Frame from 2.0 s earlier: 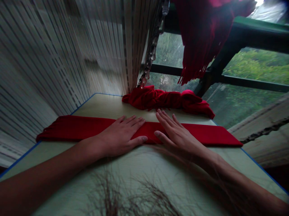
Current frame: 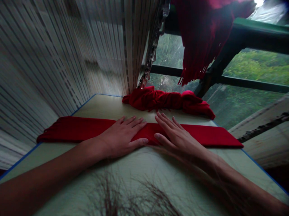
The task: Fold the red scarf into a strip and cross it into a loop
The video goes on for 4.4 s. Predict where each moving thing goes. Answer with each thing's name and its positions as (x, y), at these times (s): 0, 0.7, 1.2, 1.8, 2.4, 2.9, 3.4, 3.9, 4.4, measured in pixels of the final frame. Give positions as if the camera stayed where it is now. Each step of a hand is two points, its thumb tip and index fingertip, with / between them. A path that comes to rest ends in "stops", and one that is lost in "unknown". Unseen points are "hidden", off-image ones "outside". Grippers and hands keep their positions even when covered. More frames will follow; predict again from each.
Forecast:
right hand: (154, 135)/(154, 117) (154, 136)/(153, 117) (153, 136)/(153, 118) (154, 136)/(152, 118) (153, 132)/(151, 117) (151, 136)/(150, 120) (159, 125)/(156, 122) (166, 121)/(172, 127) (172, 117)/(180, 126)

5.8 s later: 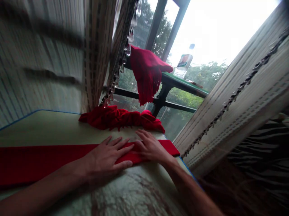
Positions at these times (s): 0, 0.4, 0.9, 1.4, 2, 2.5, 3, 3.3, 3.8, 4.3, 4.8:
folded red scarf: (104, 156) (100, 157) (98, 159) (91, 158) (95, 156) (96, 158) (108, 158) (112, 157) (113, 158) (112, 158) (115, 156)
left hand: (132, 164)/(134, 148) (131, 161)/(130, 142) (131, 161)/(129, 142) (133, 169)/(130, 147) (133, 169)/(129, 146) (128, 167)/(125, 143) (55, 169)/(68, 145) outside outside/(10, 136) outside outside
right hand: (136, 141)/(135, 132) (135, 148)/(132, 137) (162, 139)/(159, 130) (124, 145)/(121, 136) (125, 146)/(122, 137) (124, 147)/(122, 139) (123, 148)/(122, 139) (122, 148)/(121, 139) (121, 148)/(120, 140) (121, 148)/(118, 142) (121, 148)/(118, 142)

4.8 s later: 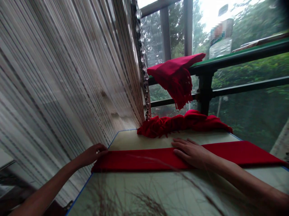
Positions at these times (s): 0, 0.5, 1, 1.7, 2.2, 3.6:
left hand: (108, 151)/(107, 153) (104, 165)/(107, 161) (98, 169)/(104, 164) (97, 165)/(109, 153) (99, 165)/(111, 151) (91, 171)/(103, 154)

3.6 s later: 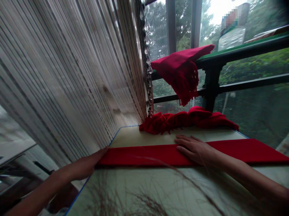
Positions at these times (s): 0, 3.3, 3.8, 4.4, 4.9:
folded red scarf: (174, 155) (157, 152) (157, 152) (162, 154) (163, 155)
right hand: (176, 148)/(173, 142) (218, 131)/(211, 125) (241, 149)/(225, 134) (236, 142)/(223, 136) (238, 139)/(225, 135)

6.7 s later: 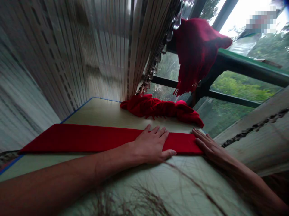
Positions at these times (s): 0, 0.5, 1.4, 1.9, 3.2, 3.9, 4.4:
right hand: (196, 140)/(191, 130) (200, 139)/(195, 131) (203, 137)/(200, 129) (197, 139)/(194, 126) (171, 139)/(170, 121) (189, 129)/(187, 113) (172, 142)/(168, 125)

